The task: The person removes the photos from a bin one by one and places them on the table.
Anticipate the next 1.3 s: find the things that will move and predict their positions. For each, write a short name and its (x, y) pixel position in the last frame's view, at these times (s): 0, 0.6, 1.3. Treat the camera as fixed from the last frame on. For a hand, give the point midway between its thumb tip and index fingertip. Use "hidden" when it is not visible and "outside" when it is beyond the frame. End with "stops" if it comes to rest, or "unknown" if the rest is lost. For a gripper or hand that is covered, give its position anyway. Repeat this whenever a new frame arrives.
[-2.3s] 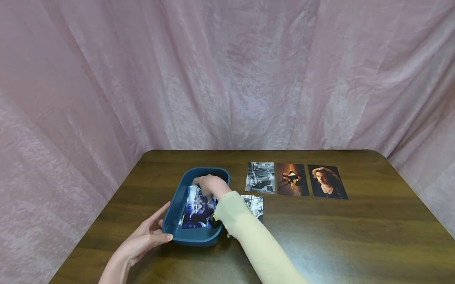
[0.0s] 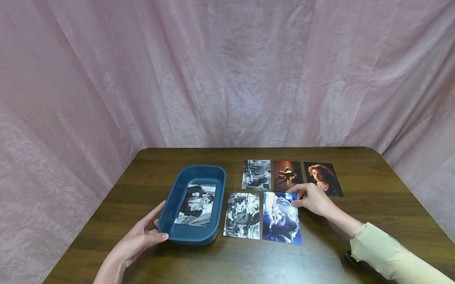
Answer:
right hand: (287, 198) (286, 200) (266, 184)

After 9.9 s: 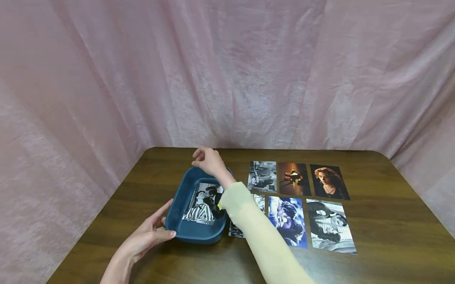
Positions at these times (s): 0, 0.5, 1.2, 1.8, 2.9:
black-and-white photo of couple with striped shirt: (204, 204) (204, 203) (204, 203) (202, 204) (226, 177)

